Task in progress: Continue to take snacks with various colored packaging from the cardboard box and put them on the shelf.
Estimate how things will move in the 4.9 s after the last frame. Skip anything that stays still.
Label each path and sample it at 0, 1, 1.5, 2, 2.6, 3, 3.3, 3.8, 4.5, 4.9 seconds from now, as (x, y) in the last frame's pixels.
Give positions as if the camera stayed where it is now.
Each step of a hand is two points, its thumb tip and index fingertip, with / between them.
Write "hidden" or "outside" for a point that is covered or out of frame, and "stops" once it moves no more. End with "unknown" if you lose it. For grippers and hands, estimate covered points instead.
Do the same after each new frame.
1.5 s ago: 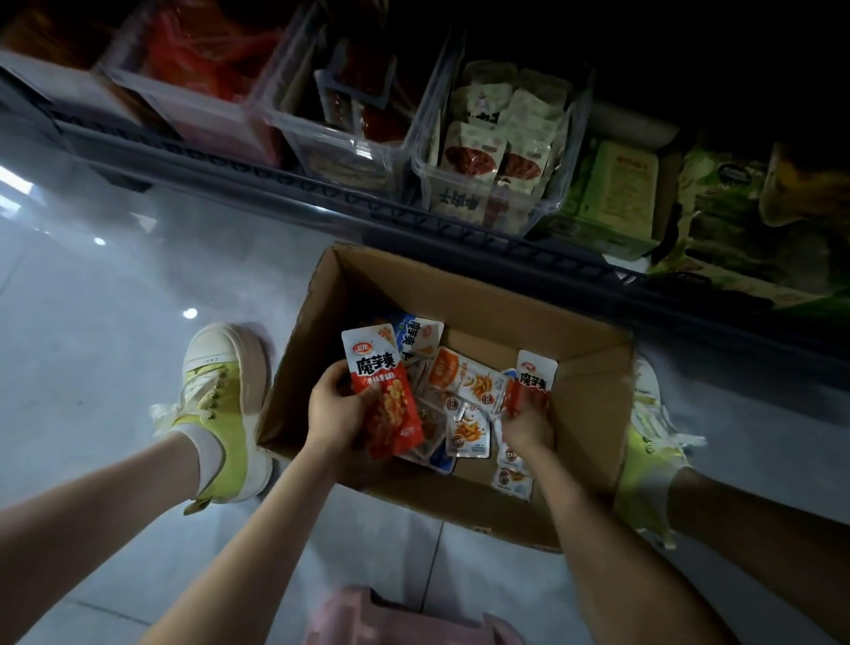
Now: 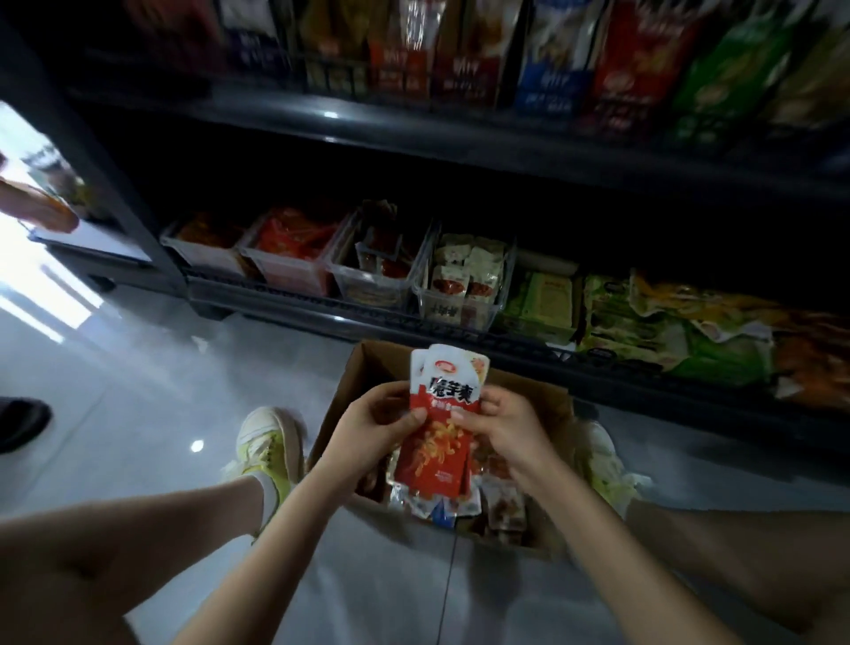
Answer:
open cardboard box: (445, 450) (445, 450) (445, 450) (445, 450) (445, 450) (445, 450) (445, 450) (459, 452) (471, 466) (471, 467)
red and white konjac snack packet: (429, 420) outside outside hidden hidden hidden hidden hidden hidden hidden
red and white konjac snack packet: (445, 420) outside outside (660, 32) (650, 43) (650, 43) (650, 43) hidden hidden hidden
left hand: (425, 409)/(416, 387) (485, 106)/(480, 87) (483, 137)/(496, 94) (471, 154)/(495, 97) (472, 146)/(493, 87) (373, 351)/(376, 310) (327, 432)/(315, 404) (315, 474)/(329, 423) (321, 495)/(330, 435) (320, 490)/(328, 432)
right hand: (450, 414)/(451, 392) outside outside (672, 7)/outside outside (567, 262)/(576, 247) (480, 405)/(479, 393) (440, 461)/(444, 437) (463, 470)/(472, 454) (454, 481)/(459, 464)

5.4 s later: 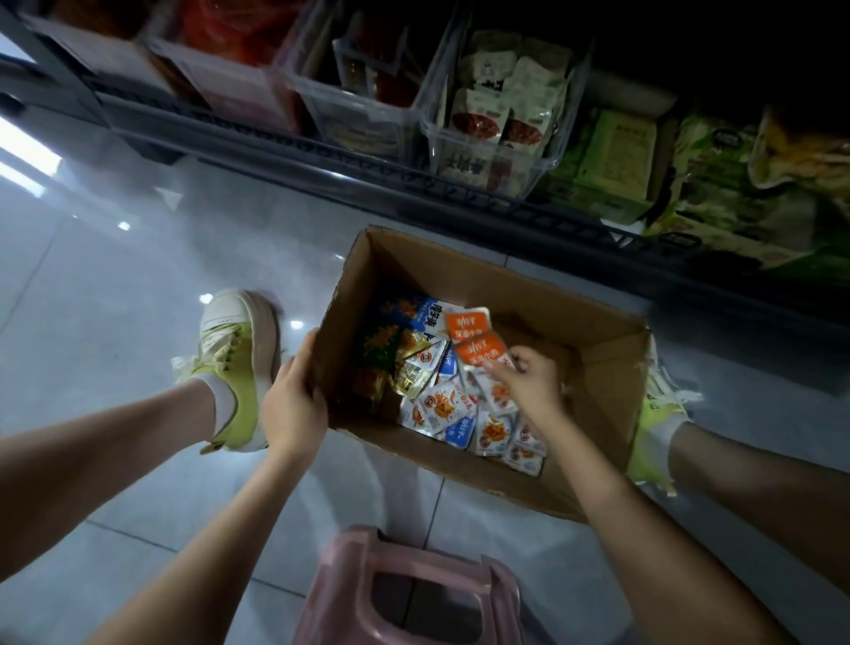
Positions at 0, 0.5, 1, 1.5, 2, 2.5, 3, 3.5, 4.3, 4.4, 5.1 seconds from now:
orange and white fish snack packet: (474, 343) (406, 363) (339, 312) (388, 328) (407, 356) (393, 365) (402, 353) (396, 356) (253, 4) outside hidden
orange and white fish snack packet: (493, 374) (432, 386) (352, 339) (398, 356) (425, 375) (409, 372) (415, 362) (416, 363) (331, 39) outside outside
orange and white fish snack packet: hidden hidden (521, 400) (518, 395) (472, 376) (420, 399) (423, 382) (422, 388) (359, 123) outside outside
orange and white fish snack packet: hidden hidden hidden hidden hidden (518, 432) (516, 428) (516, 386) hidden hidden hidden
left hand: (305, 390)/(314, 326) (418, 361)/(396, 341) (352, 318)/(330, 288) (399, 338)/(380, 305) (424, 354)/(406, 323) (425, 377)/(396, 338) (429, 361)/(399, 329) (431, 364)/(397, 324) (360, 53)/outside outside unknown
right hand: (483, 362)/(489, 361) (432, 368)/(428, 365) (497, 391)/(517, 370) (510, 371)/(515, 364) (479, 343)/(488, 332) (496, 373)/(504, 354) (518, 408)/(533, 380) (523, 374)/(530, 361) outside unknown

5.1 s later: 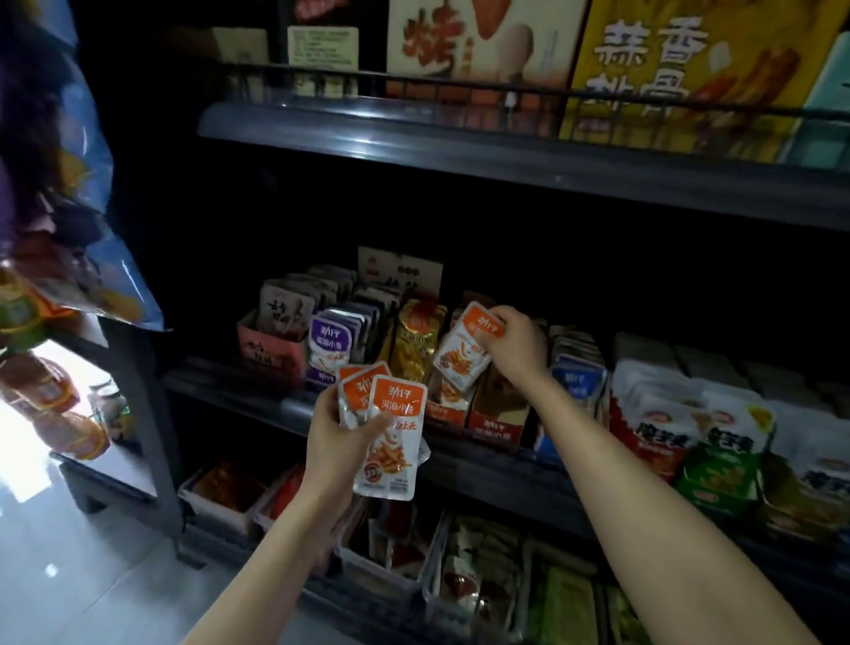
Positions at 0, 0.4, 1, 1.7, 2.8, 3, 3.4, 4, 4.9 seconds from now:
orange and white fish snack packet: (360, 412) (355, 409) (360, 407) (362, 408) (358, 408) (359, 407) (358, 406) (382, 395) (413, 388)
orange and white fish snack packet: (381, 415) (373, 410) (377, 410) (378, 413) (376, 411) (377, 411) (377, 410) (403, 404) (439, 406)
orange and white fish snack packet: (390, 438) (383, 432) (385, 432) (387, 434) (385, 432) (386, 432) (386, 430) (409, 422) (453, 407)
orange and white fish snack packet: (467, 346) (453, 375) (455, 375) (455, 376) (460, 363) (461, 362) (462, 361) (461, 346) (461, 346)
left hand: (391, 410)/(362, 383) (384, 407)/(356, 382) (387, 409)/(358, 382) (388, 411)/(359, 383) (388, 409)/(357, 383) (387, 409)/(358, 383) (387, 408)/(358, 382) (407, 398)/(386, 373) (415, 370)/(424, 371)
right hand: (475, 326)/(480, 319) (459, 359)/(469, 341) (459, 362)/(474, 339) (462, 359)/(476, 342) (465, 340)/(472, 307) (468, 338)/(479, 326) (464, 342)/(469, 311) (420, 389)/(419, 365) (470, 381)/(476, 371)

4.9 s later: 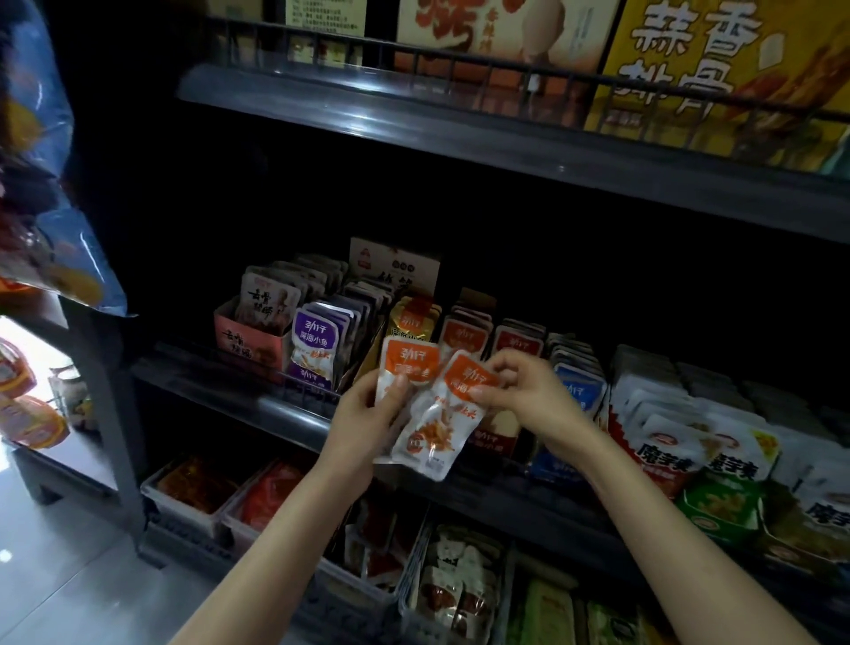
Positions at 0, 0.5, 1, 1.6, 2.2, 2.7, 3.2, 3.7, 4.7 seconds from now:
orange and white fish snack packet: (402, 394) (365, 387) (405, 388) (457, 339) (451, 374) (445, 378) stops
orange and white fish snack packet: (445, 416) (457, 360) (453, 369) hidden hidden hidden hidden hidden hidden
left hand: (407, 375)/(416, 375) (359, 358)/(365, 358) (405, 371)/(399, 360) (419, 368)/(400, 356) (415, 386)/(401, 370) (415, 395)/(400, 372) (403, 405)/(392, 384) outside outside
right hand: (465, 389)/(473, 379) (476, 331)/(482, 318) (464, 339)/(476, 321) (488, 312)/(488, 304) (471, 334)/(472, 328) (457, 340)/(461, 328) (475, 362)/(486, 346) outside outside

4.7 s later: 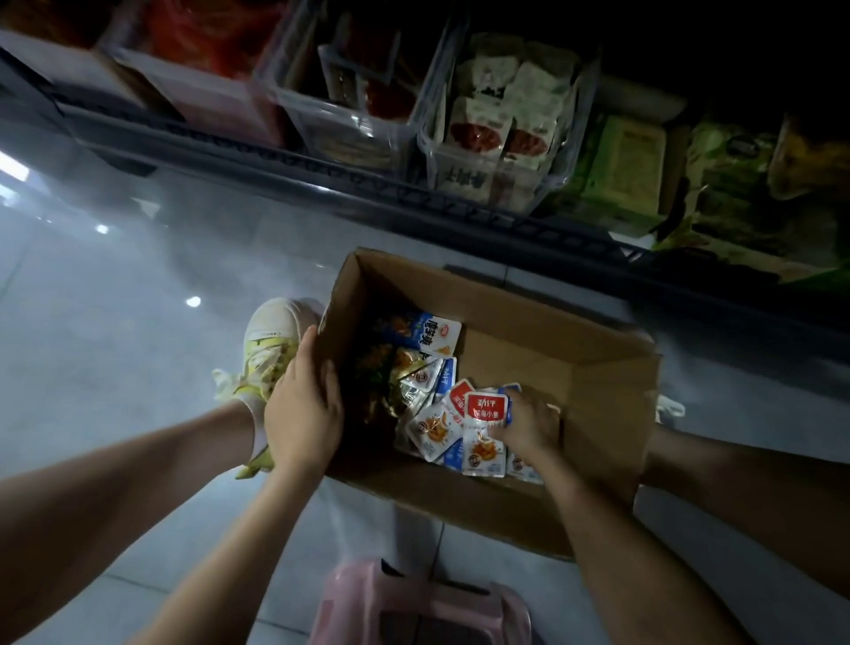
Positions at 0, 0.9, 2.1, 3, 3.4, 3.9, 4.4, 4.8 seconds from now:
orange and white fish snack packet: (534, 448) (534, 448) (533, 444) (545, 393) (782, 73) hidden outside hidden
red and white fish snack packet: (485, 434) (465, 427) (431, 392) (417, 374) (339, 151) hidden hidden hidden
left hand: (326, 362)/(309, 323) (334, 362)/(310, 326) (438, 393)/(422, 373) (428, 380)/(400, 343) (364, 153)/(289, 30) unknown
right hand: (484, 429)/(500, 391) (473, 409)/(476, 395) (526, 425)/(541, 387) (575, 359)/(576, 343) outside unknown

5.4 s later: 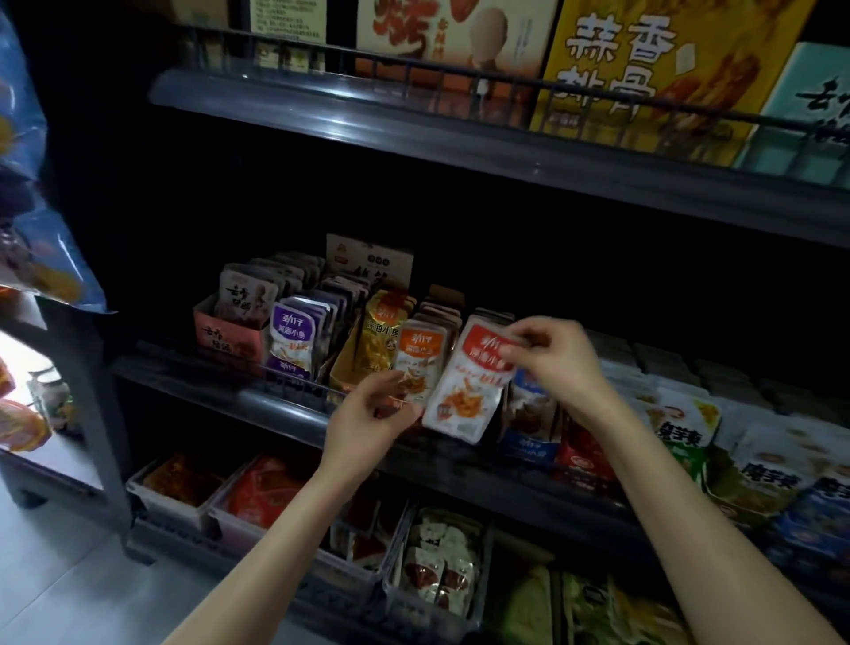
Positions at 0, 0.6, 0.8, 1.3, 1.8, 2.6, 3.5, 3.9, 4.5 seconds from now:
red and white fish snack packet: (471, 379) (480, 355) (476, 368) (477, 365) (476, 375) hidden hidden hidden hidden
left hand: (422, 402)/(409, 375) (408, 409)/(380, 394) (408, 412)/(382, 394) (408, 411)/(381, 395) (366, 458)/(341, 445) outside outside outside outside
right hand: (498, 345)/(496, 335) (500, 322)/(500, 319) (500, 339)/(499, 356) (504, 343)/(502, 344) (500, 396)/(509, 375) outside outside outside outside

